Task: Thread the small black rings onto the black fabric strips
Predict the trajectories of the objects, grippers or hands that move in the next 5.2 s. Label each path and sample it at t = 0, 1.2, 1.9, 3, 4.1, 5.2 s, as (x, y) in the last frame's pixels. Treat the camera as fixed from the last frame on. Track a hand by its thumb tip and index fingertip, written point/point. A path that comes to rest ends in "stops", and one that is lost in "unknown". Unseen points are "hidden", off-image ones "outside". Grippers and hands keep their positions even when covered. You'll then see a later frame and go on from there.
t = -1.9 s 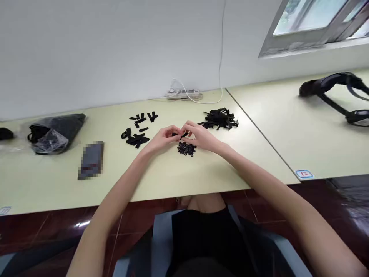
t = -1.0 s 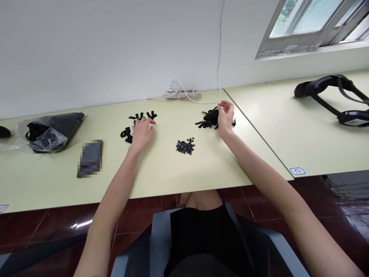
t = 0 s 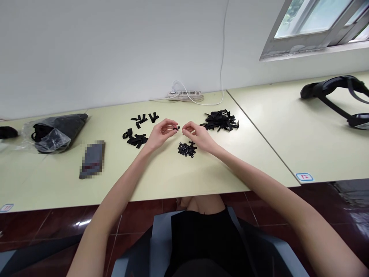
black fabric strip: (175, 128) (182, 130) (184, 131) (183, 136) (185, 139) (181, 137)
left hand: (180, 131)/(176, 126) (180, 130)/(177, 134) (185, 137)/(184, 134) (185, 137)/(184, 140) (188, 139)/(185, 144) (183, 135)/(179, 140)
right hand: (182, 131)/(183, 132) (185, 126)/(190, 129) (185, 127)/(189, 130) (186, 136)/(188, 140) (189, 141)/(193, 145) (187, 137)/(183, 140)

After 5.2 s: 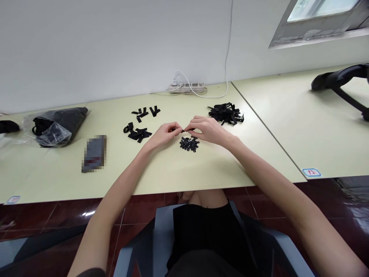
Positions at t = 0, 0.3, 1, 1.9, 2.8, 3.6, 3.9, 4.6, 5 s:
black fabric strip: (183, 131) (183, 131) (181, 127) (188, 121) (225, 106) hidden hidden hidden hidden
black fabric strip: (139, 119) (139, 119) (139, 119) (139, 119) (140, 121) (181, 128) (184, 131) (187, 125) (186, 124)
small black ring: (183, 131) (184, 132) (183, 129) (191, 124) hidden hidden hidden hidden hidden
left hand: (185, 128)/(181, 135) (185, 130)/(182, 134) (186, 125)/(183, 129) (182, 124)/(179, 127) (143, 124)/(146, 121) (188, 128)/(183, 129) (186, 126)/(183, 125) (185, 122)/(182, 121) (187, 130)/(186, 126)
right hand: (189, 131)/(185, 134) (191, 132)/(186, 136) (186, 129)/(184, 130) (194, 128)/(194, 123) (219, 104)/(222, 103) (182, 126)/(186, 129) (185, 124)/(185, 124) (187, 121)/(187, 123) (189, 122)/(189, 120)

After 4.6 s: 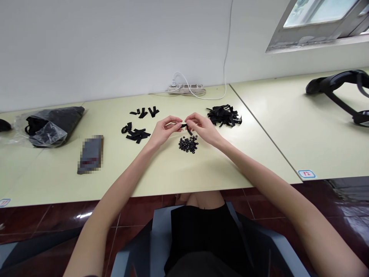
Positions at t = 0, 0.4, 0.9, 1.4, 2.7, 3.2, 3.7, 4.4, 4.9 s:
black fabric strip: (187, 127) (186, 126) (184, 128) (186, 133) (185, 136) (186, 124) (183, 129) (185, 138) (183, 135)
small black ring: hidden hidden hidden (186, 134) (185, 136) (189, 123) (184, 128) (185, 138) (185, 134)
left hand: (184, 124)/(182, 122) (186, 131)/(185, 128) (188, 130)/(184, 133) (190, 135)/(186, 138) (188, 138)/(185, 142) (184, 129)/(182, 132) (185, 129)/(181, 134) (185, 137)/(182, 144) (187, 131)/(180, 140)
right hand: (187, 123)/(186, 124) (189, 124)/(188, 122) (188, 130)/(187, 131) (188, 135)/(192, 136) (186, 137)/(191, 140) (188, 127)/(194, 134) (185, 136)/(182, 124) (187, 137)/(187, 139) (186, 136)/(184, 138)

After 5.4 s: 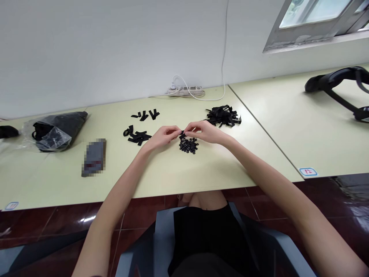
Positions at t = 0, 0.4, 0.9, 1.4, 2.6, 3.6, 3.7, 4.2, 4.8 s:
black fabric strip: (182, 133) (212, 107) (227, 105) hidden hidden hidden hidden hidden hidden
black fabric strip: hidden hidden hidden hidden (173, 123) (185, 124) (184, 124) (185, 128) (186, 131)
black fabric strip: (144, 118) (146, 119) (147, 121) (148, 122) hidden (151, 123) stops
left hand: (184, 131)/(181, 139) (156, 122)/(158, 121) (145, 126)/(147, 124) (145, 125)/(147, 124) (175, 119)/(167, 121) (185, 127)/(182, 128) (186, 127)/(182, 129) (187, 128)/(185, 132) (190, 132)/(186, 136)
right hand: (185, 135)/(185, 137) (207, 105)/(208, 106) (227, 95)/(224, 97) (220, 99)/(217, 101) (184, 124)/(186, 121) (190, 122)/(191, 124) (189, 123)/(190, 125) (186, 129)/(188, 135) (188, 133)/(195, 138)

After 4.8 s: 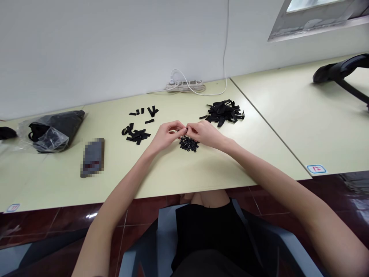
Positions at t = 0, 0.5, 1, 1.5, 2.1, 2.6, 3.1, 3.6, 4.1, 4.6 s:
black fabric strip: (186, 129) (184, 124) (187, 129) (184, 132) (183, 126) (180, 127) (197, 105) (230, 99) hidden hidden
black fabric strip: (149, 121) (149, 121) (149, 121) (149, 121) (149, 121) (149, 121) (149, 122) (149, 123) (175, 123) (182, 124)
left hand: (191, 130)/(186, 133) (184, 126)/(180, 129) (184, 127)/(181, 134) (185, 130)/(183, 132) (184, 124)/(186, 125) (184, 126)/(180, 125) (168, 119)/(166, 118) (151, 123)/(152, 123) (176, 119)/(174, 120) (183, 124)/(181, 127)
right hand: (188, 131)/(196, 136) (192, 131)/(198, 135) (185, 131)/(183, 131) (190, 133)/(185, 134) (186, 128)/(186, 128) (185, 127)/(187, 128) (201, 108)/(205, 109) (224, 94)/(228, 100) (182, 124)/(186, 123) (184, 123)/(187, 127)

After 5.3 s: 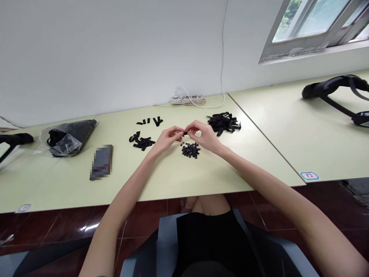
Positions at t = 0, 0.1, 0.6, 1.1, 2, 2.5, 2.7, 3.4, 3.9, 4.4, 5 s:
black fabric strip: (185, 133) (186, 133) (185, 136) (187, 138) (181, 138) (180, 137) (180, 137) (185, 140) (185, 138) (187, 125) (225, 108)
small black ring: hidden hidden hidden (188, 138) (185, 135) (183, 133) (184, 133) (186, 140) (185, 137) (193, 122) hidden
left hand: (185, 133)/(186, 133) (186, 135)/(186, 136) (187, 135)/(185, 139) (188, 138)/(185, 143) (186, 135)/(183, 139) (184, 133)/(181, 138) (185, 133)/(181, 138) (186, 138)/(184, 143) (186, 135)/(185, 136) (183, 129)/(183, 134) (156, 119)/(158, 121)
right hand: (188, 132)/(187, 133) (189, 132)/(187, 134) (187, 135)/(189, 137) (189, 140)/(191, 142) (190, 137)/(197, 141) (187, 140)/(194, 145) (187, 139)/(192, 136) (191, 140)/(189, 144) (189, 137)/(187, 139) (191, 125)/(194, 125) (228, 99)/(231, 108)

